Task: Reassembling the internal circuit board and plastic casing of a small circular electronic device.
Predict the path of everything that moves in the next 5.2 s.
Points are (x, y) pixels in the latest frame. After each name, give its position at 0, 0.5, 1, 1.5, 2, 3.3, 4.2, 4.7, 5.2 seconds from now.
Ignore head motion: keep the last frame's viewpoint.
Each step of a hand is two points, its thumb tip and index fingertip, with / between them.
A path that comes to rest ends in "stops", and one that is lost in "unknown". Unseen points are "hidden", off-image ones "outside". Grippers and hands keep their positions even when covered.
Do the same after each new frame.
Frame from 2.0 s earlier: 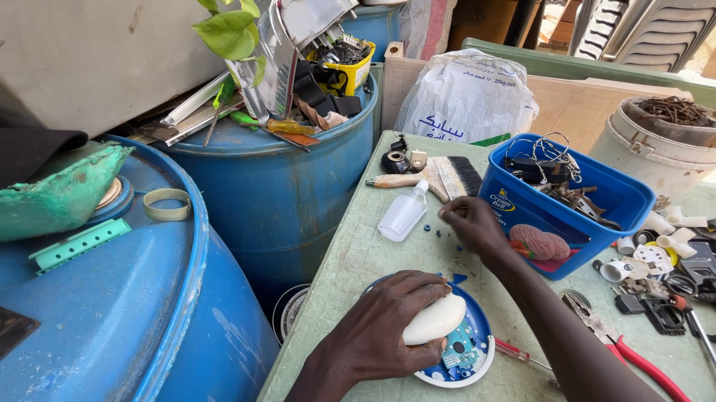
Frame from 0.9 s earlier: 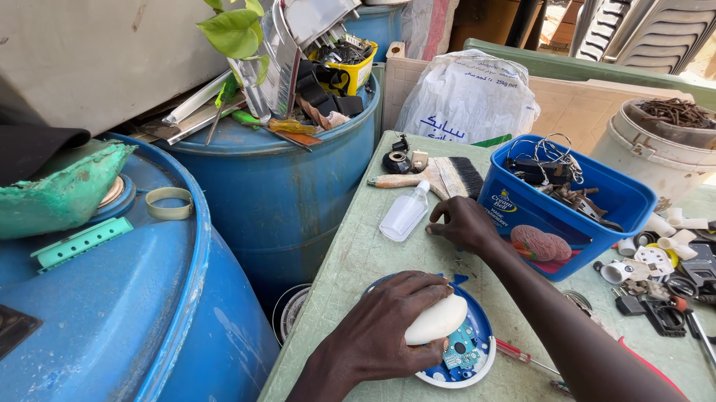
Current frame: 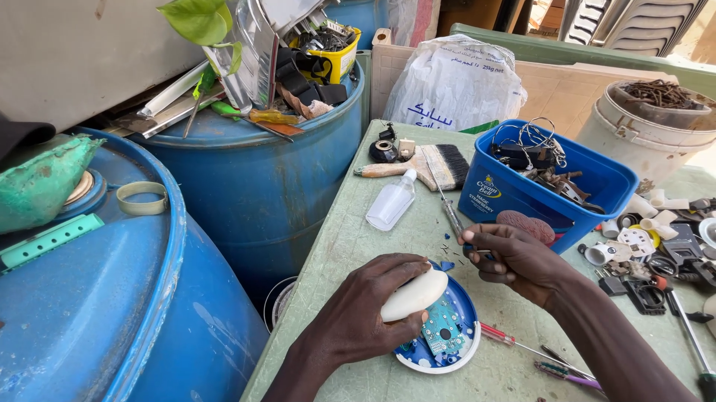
round white and blue casing cover: (413, 295) (409, 284) (401, 270) (388, 257) stops
left hand: (423, 316)/(430, 265) (422, 298)/(422, 257) (414, 279)/(412, 245) (402, 262)/(400, 239) (375, 242)/(381, 226) (377, 239)/(389, 226) stops
right hand: (464, 237)/(467, 246) (475, 239)/(466, 242) (452, 237)/(445, 233) (473, 243)/(466, 251) (452, 276)/(443, 272) (450, 269)/(438, 271) (402, 247)/(402, 244) (399, 239)/(401, 244) (398, 239)/(402, 245)

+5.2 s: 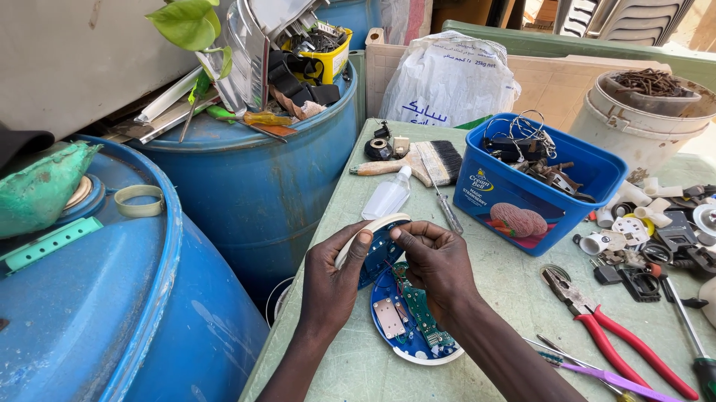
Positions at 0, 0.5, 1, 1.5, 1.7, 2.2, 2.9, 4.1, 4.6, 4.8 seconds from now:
clear-handled screwdriver: (442, 201) (442, 201) (442, 201) (442, 201) (447, 203) (409, 200) stops
left hand: (369, 232)/(384, 219) (365, 232)/(380, 219) (365, 230)/(381, 217) (356, 229)/(378, 222) (357, 229)/(379, 221) (356, 225)/(377, 220) (350, 225)/(373, 219) (353, 225)/(375, 221) (350, 227)/(376, 230) (352, 227)/(377, 233)
right hand: (391, 232)/(395, 237) (387, 238)/(394, 242) (387, 234)/(395, 240) (469, 236)/(466, 238) (447, 232)/(459, 232) (420, 214)/(429, 219) (443, 199)/(441, 205) (457, 198)/(453, 211) (448, 267)/(440, 260) (445, 267)/(440, 259)

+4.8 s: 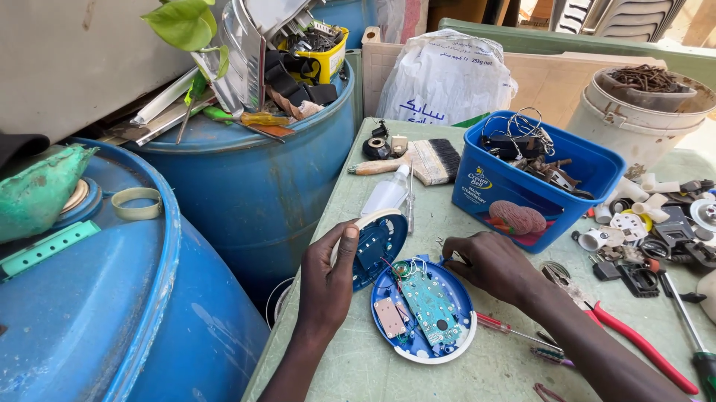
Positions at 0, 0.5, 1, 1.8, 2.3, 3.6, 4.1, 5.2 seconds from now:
small flat blue plastic lever: (443, 260) (448, 252) (460, 292) (428, 301) (428, 302) (437, 305) (437, 304) (410, 317)
right hand: (446, 265)/(441, 257) (465, 260)/(460, 262) (459, 289)/(463, 298) (440, 306)/(441, 318) (442, 311)/(441, 317) (456, 303)/(450, 307) (448, 298)/(442, 290) (410, 301)/(411, 312)

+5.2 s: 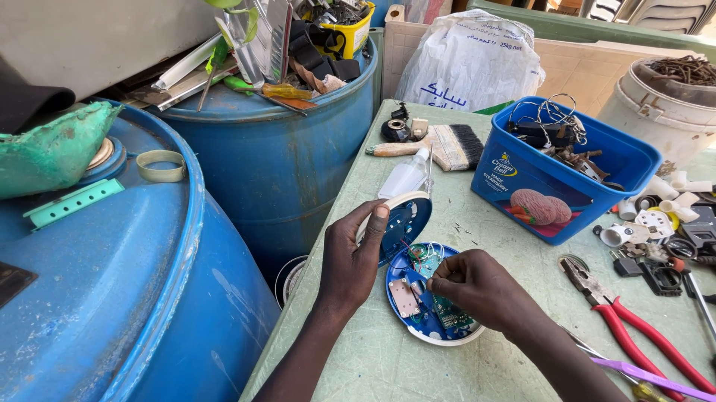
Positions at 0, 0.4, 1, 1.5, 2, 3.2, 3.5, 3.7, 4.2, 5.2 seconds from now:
small flat blue plastic lever: (426, 299) (424, 302) (424, 302) (424, 302) (427, 296) (423, 299) (420, 298) (420, 298) (412, 295) (411, 294)
right hand: (427, 283)/(428, 295) (425, 285)/(428, 294) (425, 284)/(425, 290) (424, 284)/(424, 293) (434, 287)/(439, 300) (432, 298)/(431, 302) (428, 315)/(418, 300) (427, 318)/(416, 300) (419, 315)/(410, 307) (425, 303)/(408, 303)

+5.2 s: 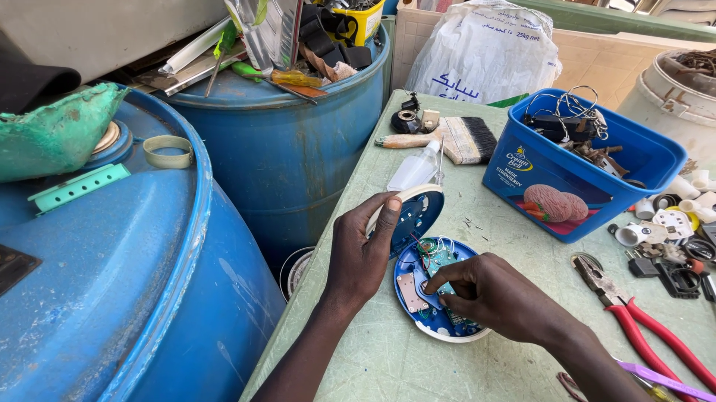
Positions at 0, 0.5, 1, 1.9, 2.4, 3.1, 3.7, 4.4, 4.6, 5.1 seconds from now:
round white and blue casing cover: (412, 219) (414, 219) (415, 219) (415, 220) (414, 220) (403, 221) (399, 218) (389, 215) (386, 212) (392, 205)
small flat blue plastic lever: (424, 288) (427, 287) (430, 287) (417, 295) (427, 295) (429, 299) (432, 299) (433, 297) (435, 294) (440, 287)
left hand: (398, 201)/(414, 203) (398, 201)/(415, 203) (398, 201)/(414, 202) (398, 202)/(415, 205) (397, 200)/(415, 204) (374, 190)/(370, 229) (368, 188)/(389, 211) (350, 185)/(356, 175) (342, 184)/(369, 181) (336, 190)/(363, 180)
right hand: (439, 298)/(421, 297) (440, 307)/(424, 295) (441, 299)/(430, 297) (425, 317)/(419, 297) (440, 323)/(433, 307) (441, 326)/(433, 310) (440, 328)/(433, 310) (441, 328)/(435, 309) (444, 328)/(437, 309) (444, 318)/(440, 298)

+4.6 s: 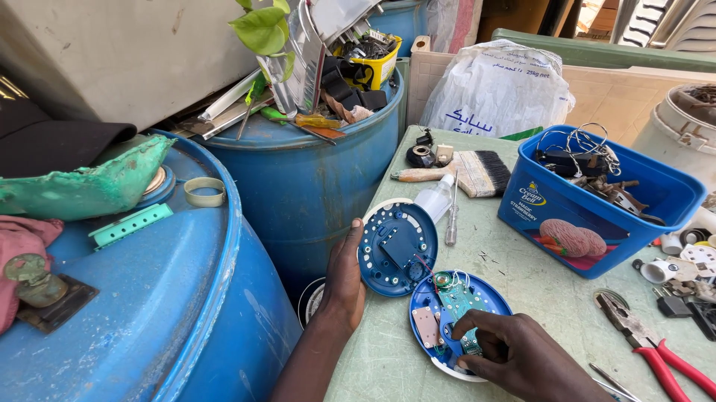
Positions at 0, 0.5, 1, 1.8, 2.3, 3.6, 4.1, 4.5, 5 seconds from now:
round white and blue casing cover: (397, 247) (403, 240) (415, 246) (417, 249) stops
small flat blue plastic lever: (447, 328) (452, 322) (461, 317) (416, 254) (399, 238) (417, 235) (467, 230) (481, 230) (485, 235)
left hand: (355, 220)/(382, 217) (350, 225)/(376, 215) (358, 237)/(384, 221) (361, 241)/(392, 228) (364, 243)/(396, 222) (366, 243)/(397, 223) (393, 239)/(400, 223) (412, 257)/(398, 227) (404, 254)/(398, 233)
right hand: (457, 364)/(450, 344) (457, 354)/(452, 333) (465, 337)/(460, 322) (415, 285)/(415, 266) (397, 266)/(400, 245) (408, 262)/(413, 243) (459, 257)/(465, 239) (478, 257)/(483, 237) (481, 257)/(484, 245)

